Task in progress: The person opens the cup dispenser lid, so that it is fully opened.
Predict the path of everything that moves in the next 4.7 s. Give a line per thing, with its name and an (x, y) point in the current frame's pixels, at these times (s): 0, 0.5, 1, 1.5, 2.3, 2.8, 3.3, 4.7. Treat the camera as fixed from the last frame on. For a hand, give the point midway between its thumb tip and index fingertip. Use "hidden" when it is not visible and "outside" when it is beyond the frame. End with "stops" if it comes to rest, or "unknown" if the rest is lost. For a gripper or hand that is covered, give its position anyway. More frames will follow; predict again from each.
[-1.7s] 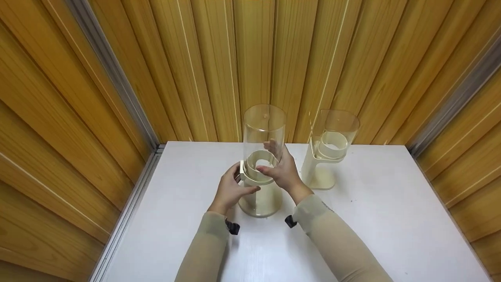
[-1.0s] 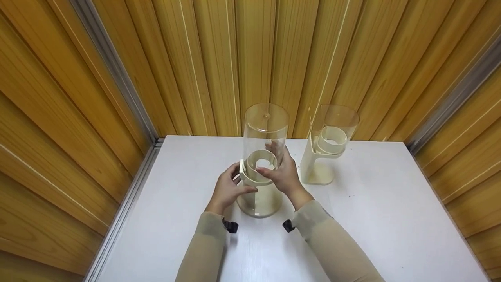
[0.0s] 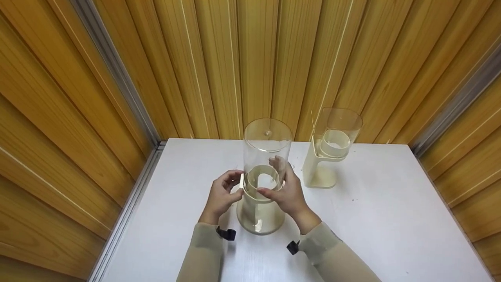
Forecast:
right hand: (269, 175) (270, 176) (269, 177) (273, 172) (272, 154) (275, 152) (275, 157) (279, 152)

